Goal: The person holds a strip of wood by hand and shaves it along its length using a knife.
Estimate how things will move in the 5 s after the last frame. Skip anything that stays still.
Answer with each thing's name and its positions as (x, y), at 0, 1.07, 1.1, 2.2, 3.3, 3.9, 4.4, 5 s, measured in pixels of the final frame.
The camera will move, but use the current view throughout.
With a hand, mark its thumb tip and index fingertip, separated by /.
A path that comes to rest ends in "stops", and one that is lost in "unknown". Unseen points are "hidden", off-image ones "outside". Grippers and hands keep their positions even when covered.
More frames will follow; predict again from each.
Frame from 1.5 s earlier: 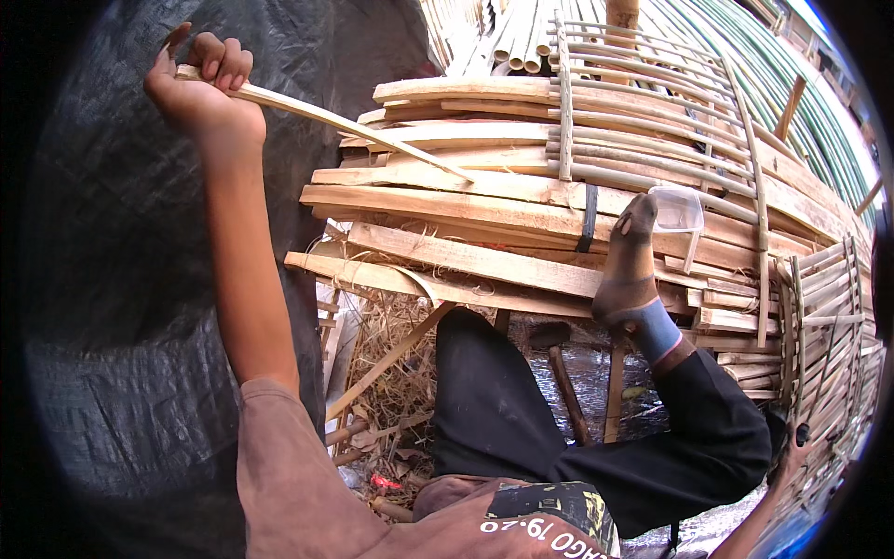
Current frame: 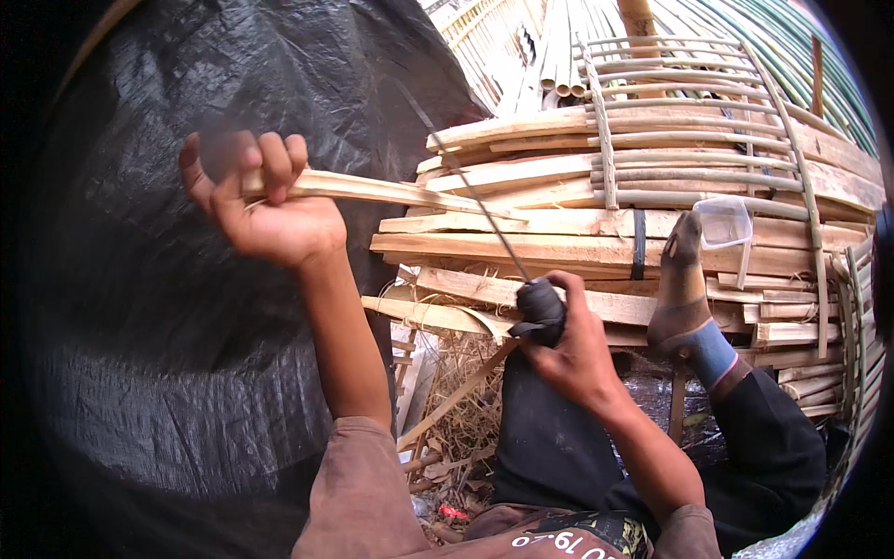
long pale wood strip: (380, 191) (385, 210) (386, 210) (294, 313) (304, 324) (305, 340) (317, 328) (314, 329)
long knife with black wrapped handle: (489, 219) (458, 237) (433, 231) (353, 324) (339, 348) (359, 348) (397, 330) (399, 336)
left hand: (230, 164)/(194, 131) (180, 198)/(197, 208) (182, 200)/(191, 201) (205, 264)/(201, 272) (202, 284)/(219, 312) (205, 309)/(207, 312) (206, 297)/(212, 298) (207, 297)/(215, 299)
right hand: (526, 337)/(546, 281) (518, 341)/(521, 290) (510, 342)/(512, 288) (424, 402)/(415, 357) (422, 418)/(411, 371) (437, 414)/(426, 372) (457, 399)/(454, 366) (468, 397)/(457, 364)

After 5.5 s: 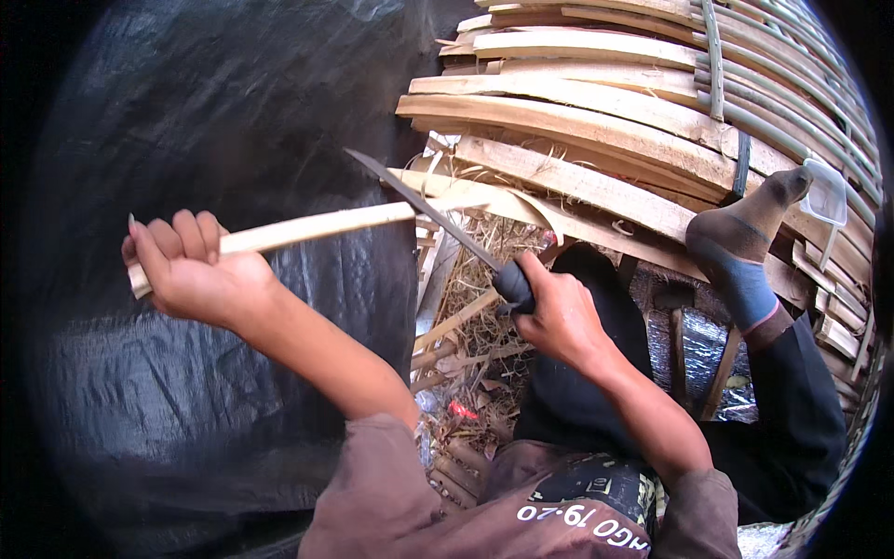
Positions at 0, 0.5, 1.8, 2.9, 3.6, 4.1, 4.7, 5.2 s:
long pale wood strip: (314, 226) (331, 173) (345, 171) (349, 173) (354, 167) (350, 175) (351, 169) (352, 178)
long knife with black wrapped handle: (444, 224) (460, 179) (488, 182) (377, 231) (514, 188) (478, 203) (517, 186) (462, 203)
left hand: (138, 220)/(149, 233) (152, 152)/(154, 160) (156, 144)/(163, 161) (139, 162)/(149, 189) (145, 155)/(150, 177) (137, 164)/(144, 181) (150, 142)/(154, 157) (137, 168)/(155, 198)
right hand: (526, 311)/(523, 272) (531, 284)/(531, 244) (550, 262)/(552, 229) (514, 318)/(510, 263) (556, 284)/(558, 246) (548, 291)/(552, 253) (566, 272)/(575, 241) (547, 296)/(553, 259)

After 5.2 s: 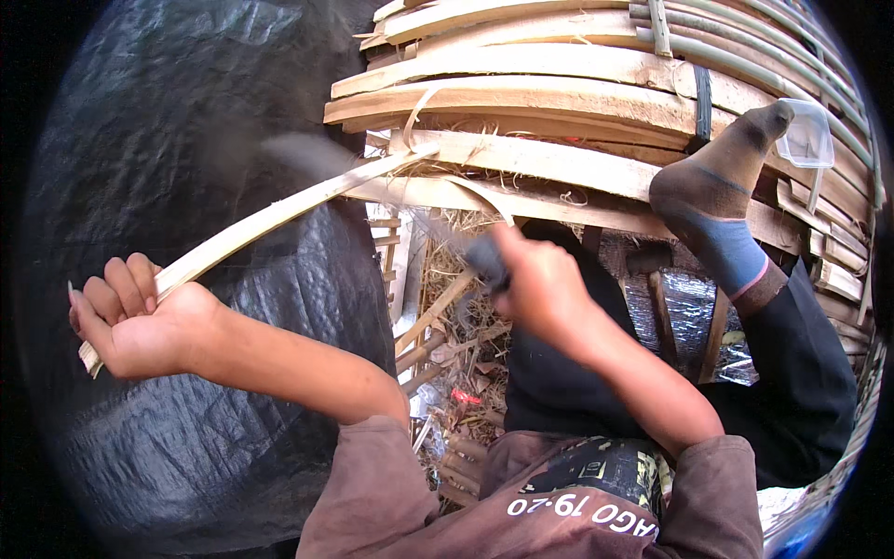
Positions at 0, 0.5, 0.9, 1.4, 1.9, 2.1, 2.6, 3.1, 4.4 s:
long pale wood strip: (261, 221) (256, 221) (252, 217) (260, 210) (244, 237) (250, 229) (252, 242) (257, 239) (238, 199)
long knife with black wrapped handle: (394, 205) (358, 234) (458, 178) (471, 178) (437, 197) (350, 231) (353, 222) (355, 231) (327, 240)
left hand: (77, 281)/(96, 304) (79, 280)/(89, 292) (79, 268)/(87, 289) (79, 268)/(86, 283) (78, 370)/(87, 307) (80, 351)/(92, 308) (81, 364)/(114, 352) (76, 359)/(93, 317) (63, 284)/(76, 260)
right hand: (504, 285)/(502, 244) (482, 314)/(475, 266) (526, 256)/(531, 224) (530, 275)/(530, 237) (501, 299)/(506, 260) (460, 330)/(460, 277) (469, 324)/(465, 272) (470, 335)/(468, 284) (481, 325)/(471, 267)

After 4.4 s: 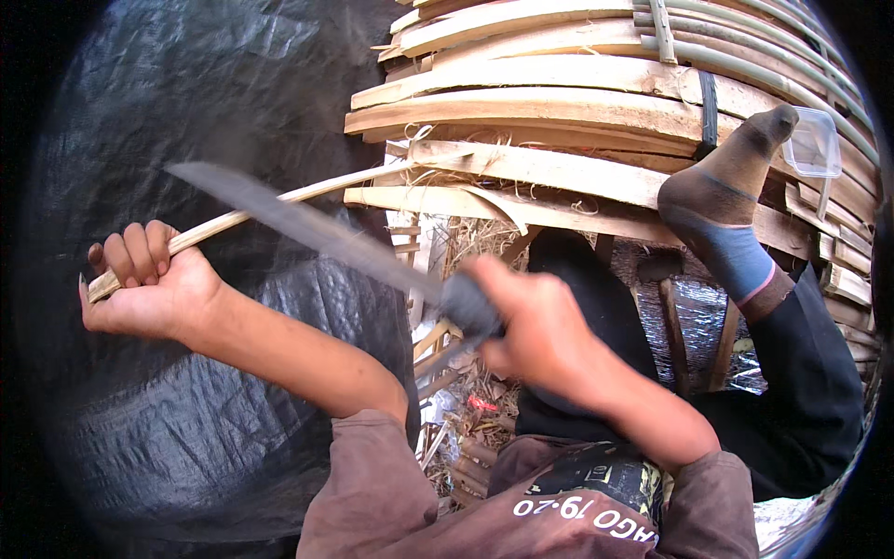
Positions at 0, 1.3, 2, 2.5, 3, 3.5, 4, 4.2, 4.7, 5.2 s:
long pale wood strip: (263, 205) (279, 214) (281, 226) (271, 222) (270, 217) (280, 214) (281, 214) (281, 220) (278, 216) (273, 215)
long knife with black wrapped handle: (346, 246) (383, 218) (371, 235) (470, 189) (473, 177) (482, 178) (375, 231) (485, 189) (455, 202) (365, 247)
left hand: (89, 276)/(104, 255) (99, 310)/(108, 266) (119, 311)/(111, 254) (106, 309)/(111, 253) (104, 316)/(108, 266) (102, 310)/(109, 261) (99, 320)/(105, 268) (103, 317)/(111, 270) (99, 316)/(108, 266) (92, 318)/(101, 261)
right hand: (492, 329)/(482, 273) (507, 302)/(500, 255) (497, 325)/(490, 266) (519, 282)/(526, 244) (537, 264)/(547, 234) (551, 268)/(557, 236) (509, 318)/(503, 263) (550, 276)/(558, 245) (534, 298)/(536, 256) (499, 340)/(497, 284)

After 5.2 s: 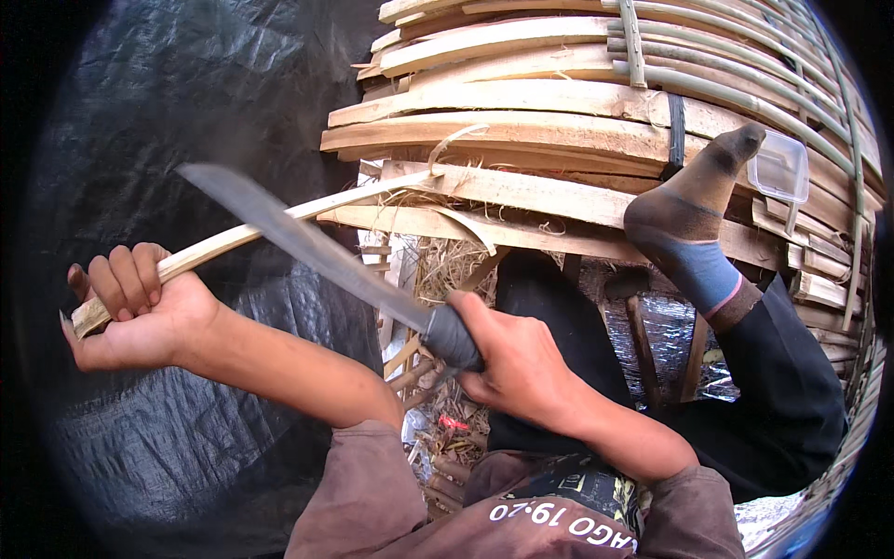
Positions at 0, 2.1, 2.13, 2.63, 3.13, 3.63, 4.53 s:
long knife with black wrapped handle: (338, 266) (435, 211) (437, 204) (448, 205) (471, 200) (399, 224) (392, 227)
left hand: (73, 321)/(84, 264) (74, 294)/(107, 304) (74, 297)/(108, 307) (75, 302)/(110, 315) (74, 288)/(108, 298) (75, 295)/(107, 296) (86, 306)/(109, 295)
right hand: (469, 357)/(466, 303) (487, 309)/(484, 267) (494, 302)/(495, 264) (503, 299)/(507, 267) (515, 292)/(523, 264) (483, 314)/(485, 273) (469, 321)/(473, 281)

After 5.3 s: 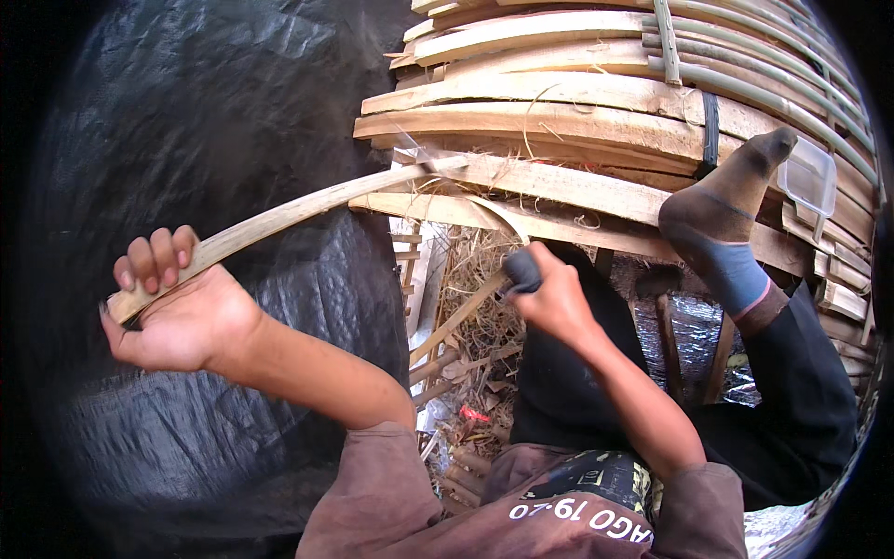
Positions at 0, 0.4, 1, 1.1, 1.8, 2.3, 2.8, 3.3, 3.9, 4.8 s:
long pale wood strip: (284, 215) (272, 233) (285, 227) (292, 226) (284, 222) (285, 227) (288, 228) (281, 240) (285, 232) (296, 239)
long knife with black wrapped handle: (465, 200) (341, 254) (465, 198) (490, 199) (435, 224) (406, 241) (425, 225) (416, 219) (438, 210) (355, 240)
left hand: (107, 310)/(134, 298) (111, 322)/(139, 305) (118, 318)/(148, 303) (117, 327)/(146, 309) (104, 326)/(134, 300) (119, 340)/(147, 306) (113, 328)/(143, 307) (108, 345)/(145, 329) (101, 338)/(139, 323) (108, 384)/(146, 363)
right hand: (502, 301)/(506, 265) (482, 323)/(478, 278) (505, 291)/(512, 259) (518, 284)/(531, 258) (501, 321)/(509, 285) (484, 335)/(489, 295) (498, 326)/(504, 285) (490, 322)/(499, 280) (508, 322)/(518, 281) (482, 336)/(481, 288)

